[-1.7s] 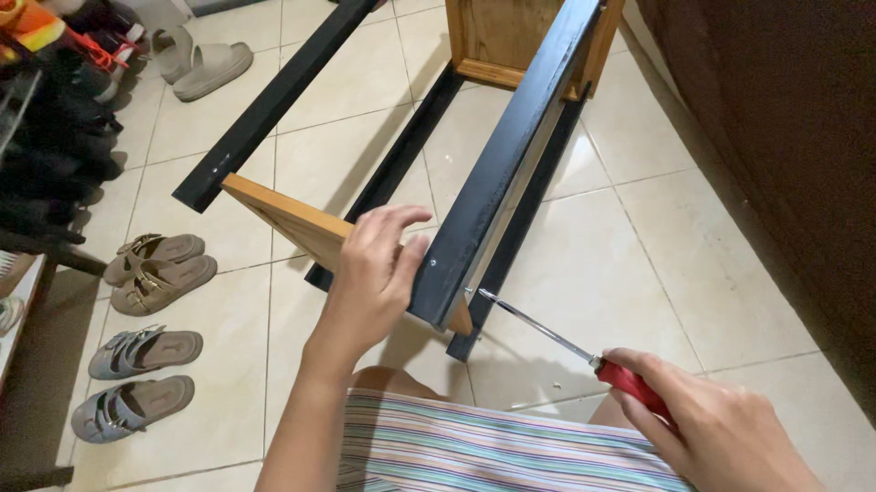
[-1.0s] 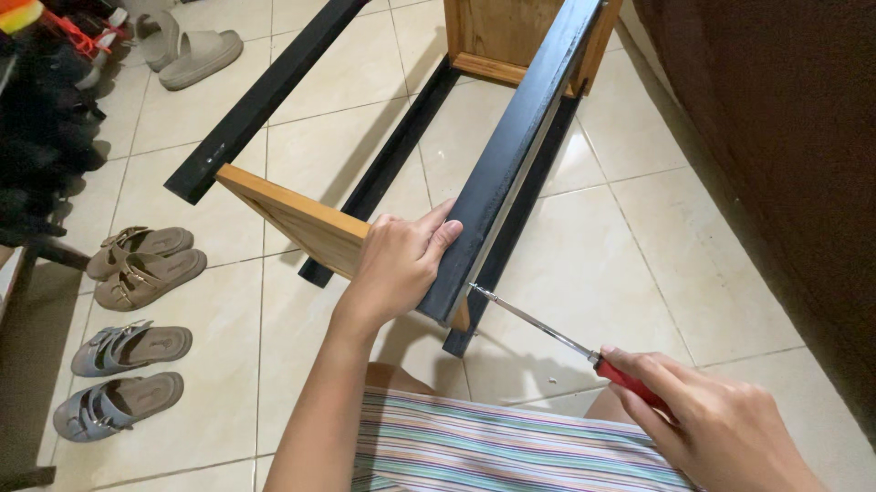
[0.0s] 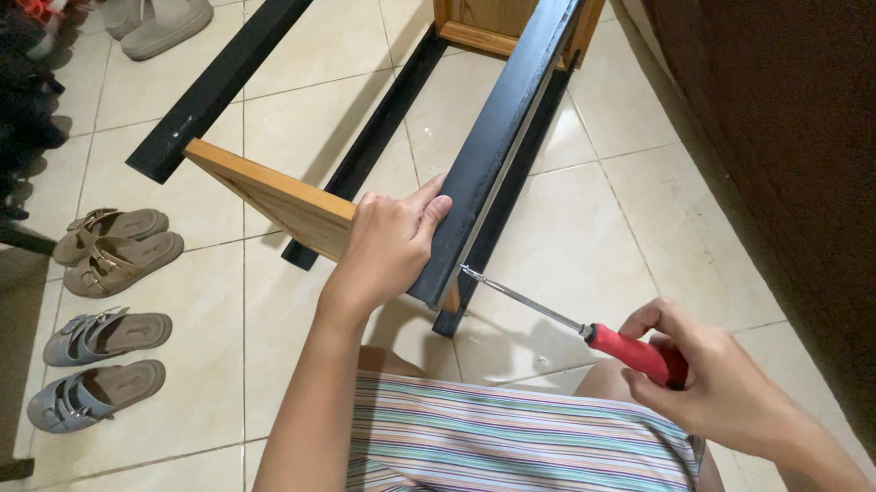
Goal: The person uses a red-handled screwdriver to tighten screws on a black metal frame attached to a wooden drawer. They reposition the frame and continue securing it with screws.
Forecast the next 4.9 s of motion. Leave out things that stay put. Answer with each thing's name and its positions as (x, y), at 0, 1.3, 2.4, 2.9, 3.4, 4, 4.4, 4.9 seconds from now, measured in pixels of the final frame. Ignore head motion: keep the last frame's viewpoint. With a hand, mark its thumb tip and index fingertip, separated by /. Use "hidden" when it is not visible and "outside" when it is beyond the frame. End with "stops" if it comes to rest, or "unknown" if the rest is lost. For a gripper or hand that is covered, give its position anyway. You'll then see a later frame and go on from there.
left hand: (448, 198)/(450, 177) (448, 197)/(449, 177) (449, 196)/(449, 177) (447, 198)/(450, 178) (449, 199)/(452, 179) (444, 194)/(447, 178) (441, 195)/(448, 180) (366, 165)/(364, 194)
right hand: (635, 382)/(636, 343) (636, 389)/(636, 350) (632, 397)/(634, 361) (631, 392)/(633, 354) (645, 379)/(636, 353) (650, 360)/(655, 352) (650, 390)/(662, 357) (663, 381)/(689, 346)

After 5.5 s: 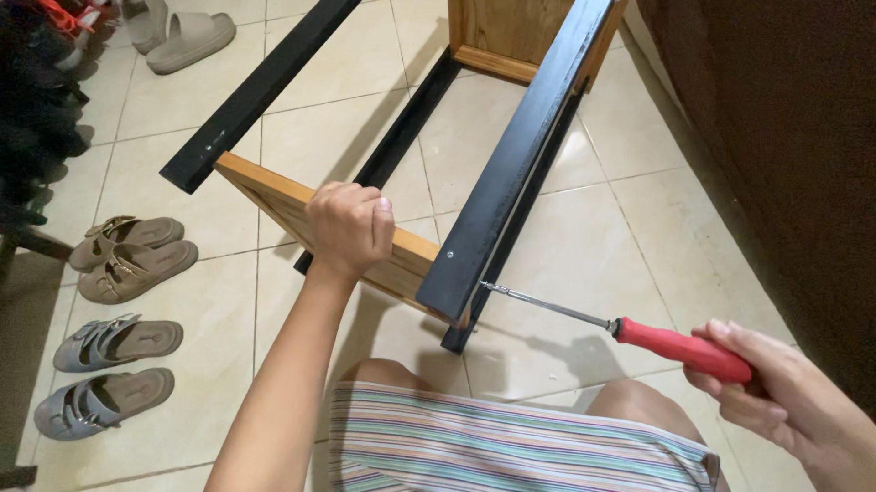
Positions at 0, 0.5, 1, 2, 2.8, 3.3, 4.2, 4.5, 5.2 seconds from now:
red-handled screwdriver: (620, 329) (614, 355) (604, 352) (618, 340) (612, 341) (619, 338) (613, 335) (607, 354) (613, 339)
right hand: (722, 325)/(696, 342) (711, 419)/(711, 404) (696, 394)/(683, 377) (743, 383)/(736, 348) (713, 362)/(683, 380) (711, 403)/(717, 357) (708, 394)/(706, 364) (662, 421)/(667, 385) (722, 357)/(690, 370)

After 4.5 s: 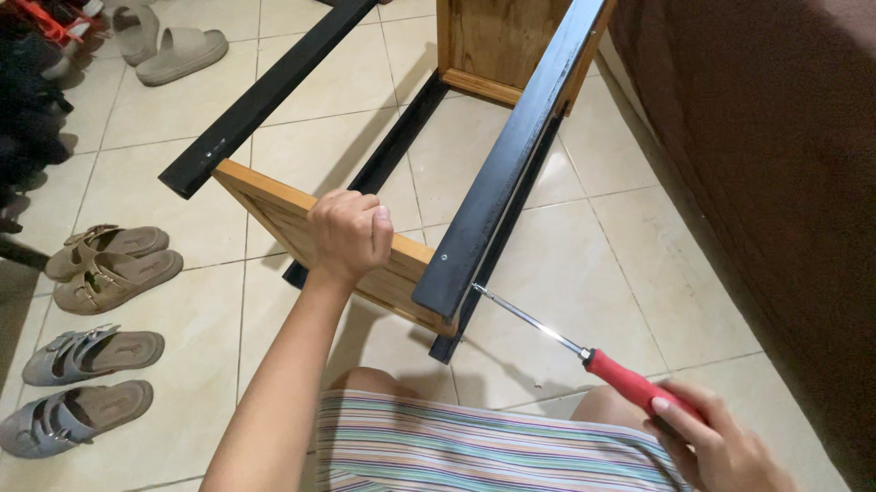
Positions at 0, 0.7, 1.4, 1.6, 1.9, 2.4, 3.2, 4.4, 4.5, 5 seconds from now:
red-handled screwdriver: (593, 359) (598, 344) (594, 354) (598, 349) (606, 333) (597, 337) (605, 327) (604, 329) (603, 330) (594, 347)
right hand: (645, 423)/(650, 388) (699, 361)/(671, 373) (660, 409)/(664, 373) (666, 409)/(660, 371) (685, 349)/(683, 356) (686, 390)/(684, 371) (706, 332)/(686, 348) (692, 382)/(696, 346) (682, 392)/(688, 344) (684, 369)/(690, 422)

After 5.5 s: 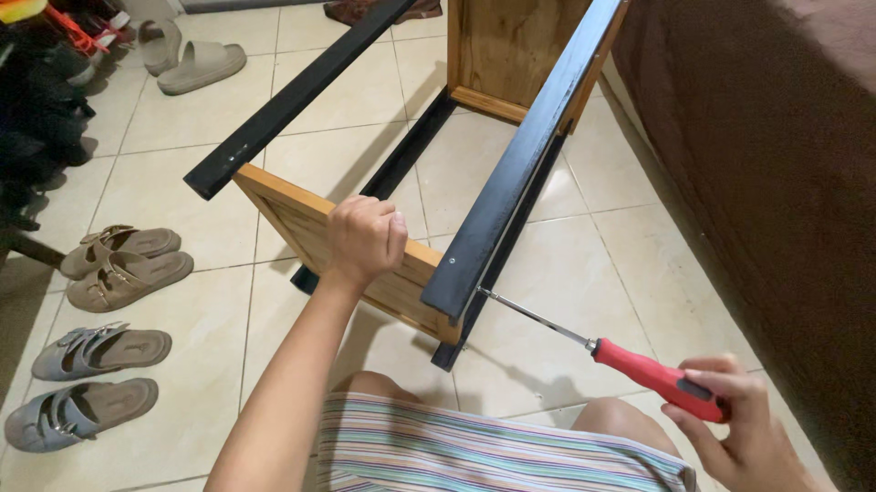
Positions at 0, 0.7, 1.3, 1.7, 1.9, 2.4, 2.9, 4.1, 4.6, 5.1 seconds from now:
right hand: (668, 417)/(685, 372) (683, 354)/(678, 391) (677, 395)/(686, 354) (662, 394)/(646, 354) (661, 388)/(666, 363) (673, 356)/(666, 367) (638, 389)/(649, 354) (636, 362)/(645, 404) (645, 352)/(646, 375) (626, 387)/(638, 353)

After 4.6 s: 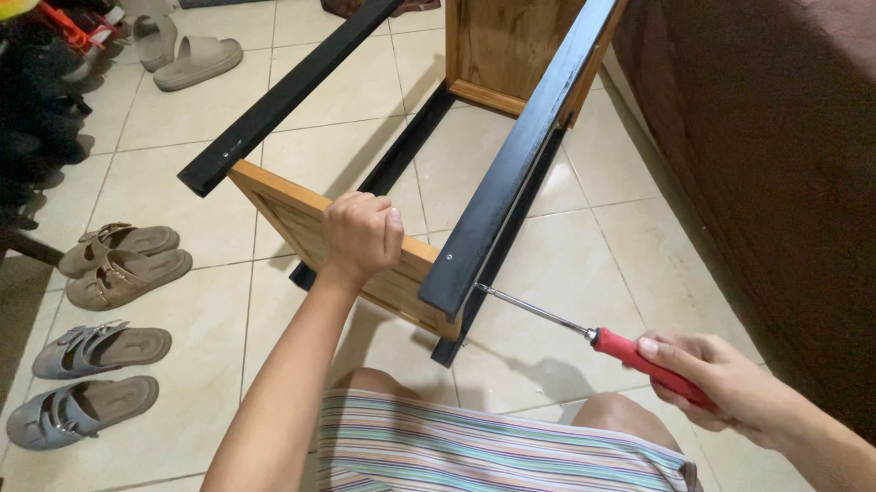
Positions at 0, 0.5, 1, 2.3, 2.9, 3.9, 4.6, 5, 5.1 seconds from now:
red-handled screwdriver: (598, 338) (594, 344) (598, 345) (595, 344) (598, 334) (618, 341) (615, 335) (614, 343) (618, 344)
left hand: (396, 213)/(384, 232) (397, 212)/(385, 231) (395, 212)/(385, 230) (395, 213)/(383, 230) (394, 209)/(384, 224) (399, 209)/(388, 226) (461, 182)/(441, 169) (414, 323)/(391, 308) (471, 357)/(439, 329)
right hand: (643, 346)/(644, 368) (624, 380)/(636, 346) (620, 370)/(631, 373) (619, 352)/(641, 396) (629, 336)/(644, 387) (616, 352)/(631, 351) (615, 364)/(624, 352) (618, 371)/(639, 350) (619, 366)/(632, 347)

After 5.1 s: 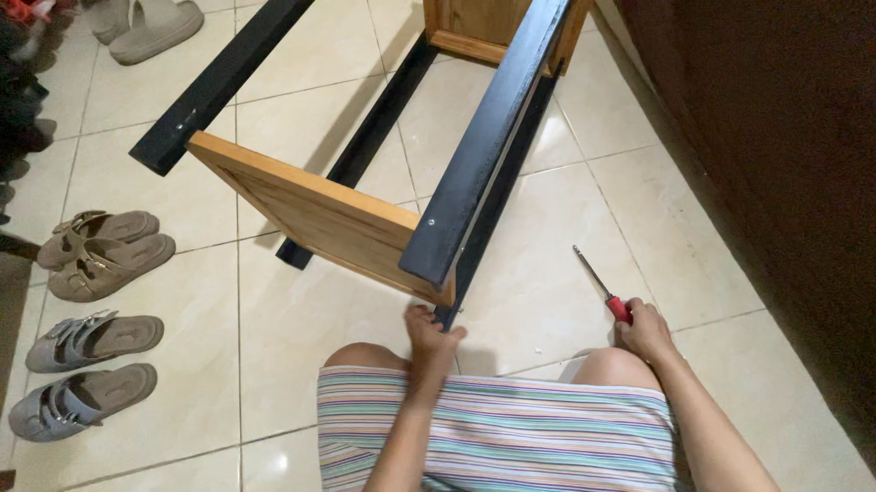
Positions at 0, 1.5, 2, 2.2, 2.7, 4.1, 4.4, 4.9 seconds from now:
red-handled screwdriver: (612, 299) (534, 332) (535, 332) (534, 330) (530, 331) stops
left hand: (461, 326)/(426, 300) (451, 315)/(440, 297) (454, 316)/(449, 308) (453, 317)/(443, 305) (449, 311)/(427, 284) (447, 314)/(430, 296) (447, 315)/(440, 305) (447, 316)/(442, 308)
right hand: (613, 321)/(626, 301) (558, 347)/(544, 326) (558, 348)/(544, 325) (562, 347)/(543, 324) (554, 350)/(539, 326) (543, 356)/(530, 327) (547, 363)/(554, 339) (552, 349)/(560, 339)

